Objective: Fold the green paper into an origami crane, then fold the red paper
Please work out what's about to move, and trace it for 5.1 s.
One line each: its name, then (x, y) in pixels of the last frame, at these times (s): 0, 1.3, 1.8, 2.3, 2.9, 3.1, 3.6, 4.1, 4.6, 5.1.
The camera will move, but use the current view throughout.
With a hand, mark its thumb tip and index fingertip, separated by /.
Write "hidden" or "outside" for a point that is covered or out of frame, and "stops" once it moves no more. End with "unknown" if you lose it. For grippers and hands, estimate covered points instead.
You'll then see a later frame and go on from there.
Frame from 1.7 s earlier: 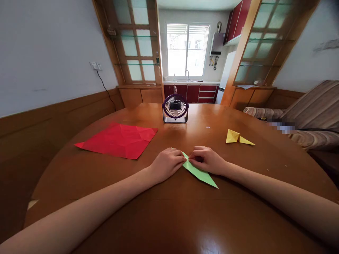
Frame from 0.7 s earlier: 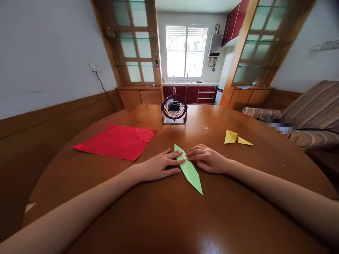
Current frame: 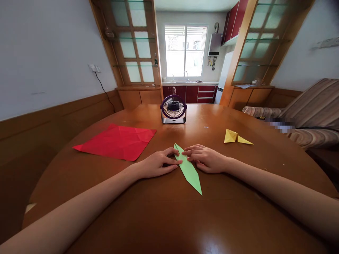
green origami paper: (188, 169) (183, 168) (182, 168) (182, 158) (181, 153) stops
left hand: (175, 168)/(185, 164) (176, 166)/(181, 166) (177, 165)/(179, 165) (177, 165)/(179, 167) (180, 162)/(176, 166) (180, 163)/(175, 166) (179, 166)/(176, 166) (179, 162)/(175, 166) (179, 162)/(173, 158) (178, 156)/(178, 142)
right hand: (197, 163)/(187, 164) (195, 163)/(186, 164) (191, 167)/(186, 165) (191, 165)/(186, 168) (186, 164)/(186, 165) (185, 163)/(187, 164) (185, 165)/(187, 165) (186, 160)/(191, 164) (186, 161)/(189, 162) (187, 162)/(185, 157)

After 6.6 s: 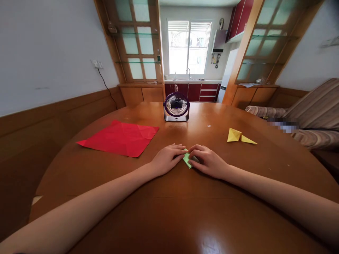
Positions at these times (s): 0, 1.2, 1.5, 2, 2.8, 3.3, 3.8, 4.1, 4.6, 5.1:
green origami paper: (187, 159) (188, 157) (189, 158) (189, 157) (190, 156) (190, 157) (189, 158) (188, 157) (185, 156) (182, 142)
left hand: (184, 155)/(189, 151) (188, 161)/(190, 154) (191, 165)/(190, 154) (191, 166)/(188, 155) (191, 171)/(197, 167) (190, 165)/(195, 162) (194, 166)/(191, 160) (192, 165)/(186, 145) (181, 151)/(180, 143) (177, 141)/(168, 137)
right hand: (190, 162)/(189, 161) (201, 166)/(192, 168) (202, 163)/(197, 166) (202, 165)/(199, 169) (201, 159)/(198, 164) (199, 160)/(198, 165) (196, 163)/(199, 164) (196, 163)/(198, 163) (192, 159)/(189, 156) (187, 146)/(189, 147)

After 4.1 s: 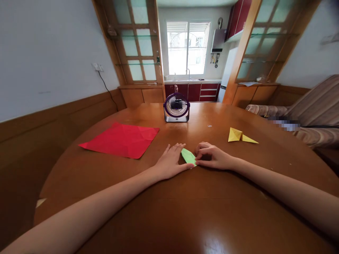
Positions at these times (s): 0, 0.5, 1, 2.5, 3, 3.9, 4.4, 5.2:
green origami paper: (189, 157) (186, 156) (182, 142) (187, 144) (189, 145) (179, 149) stops
left hand: (193, 166)/(187, 146) (182, 151)/(181, 144) (178, 142)/(169, 138) (181, 151)/(184, 148) (178, 152)/(184, 149) (181, 154)/(181, 147) (181, 153)/(181, 145) (175, 149)/(177, 147)
right hand: (197, 164)/(199, 163) (193, 159)/(190, 156) (187, 147)/(190, 147) (185, 149)/(183, 143) (186, 150)/(182, 140) (189, 148)/(187, 142) (189, 149)/(189, 143) (189, 148)/(188, 145)

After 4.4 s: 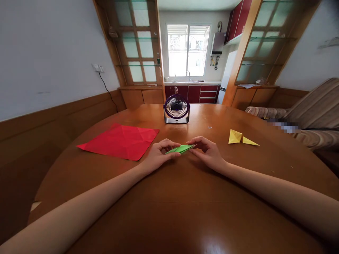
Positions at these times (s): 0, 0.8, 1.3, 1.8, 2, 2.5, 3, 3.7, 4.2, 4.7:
left hand: (181, 155)/(181, 147) (175, 151)/(177, 149) (181, 155)/(182, 150) (180, 153)/(179, 154) (180, 154)/(178, 155) (181, 156)/(181, 147) (176, 150)/(179, 143) (177, 148)/(175, 140) (173, 142)/(172, 139) (179, 150)/(177, 146)
right hand: (190, 151)/(189, 145) (190, 150)/(188, 147) (189, 152)/(186, 150) (188, 154)/(186, 151) (188, 154)/(186, 152) (190, 147)/(189, 149) (190, 146)/(190, 147) (189, 148)/(189, 146) (190, 147)/(191, 145) (190, 149)/(191, 148)

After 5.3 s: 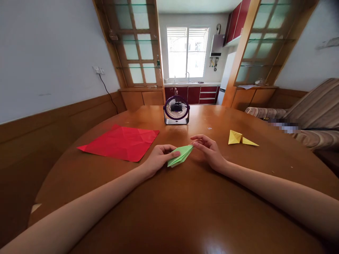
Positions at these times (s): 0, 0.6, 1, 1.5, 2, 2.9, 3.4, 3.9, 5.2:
green origami paper: (180, 155) (179, 153) (179, 149) (177, 150) (177, 150) (176, 147) (176, 148) (176, 148) (180, 147)
left hand: (182, 153)/(181, 155) (178, 149)/(180, 141) (178, 149)/(179, 148) (178, 149)/(178, 148) (178, 149)/(179, 150) (179, 150)/(178, 149) (177, 147)/(178, 147) stops
right hand: (193, 146)/(192, 141) (191, 148)/(190, 145) (193, 143)/(190, 145) (190, 149)/(188, 149) (189, 154)/(185, 151) (190, 148)/(191, 145) (190, 148)/(187, 146) (190, 148)/(192, 154) (192, 144)/(194, 149)

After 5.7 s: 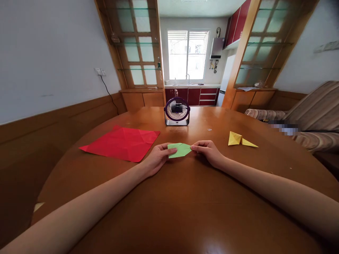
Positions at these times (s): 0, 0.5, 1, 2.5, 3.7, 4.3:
left hand: (178, 149)/(179, 147) (176, 146)/(173, 143) (172, 144)/(169, 140) (182, 153)/(182, 153) (182, 156)/(186, 155) (181, 155)/(179, 148)
right hand: (191, 147)/(193, 152) (193, 145)/(195, 149) (193, 145)/(195, 150) (187, 153)/(186, 154) (186, 151)/(185, 150) (184, 158)/(187, 154)

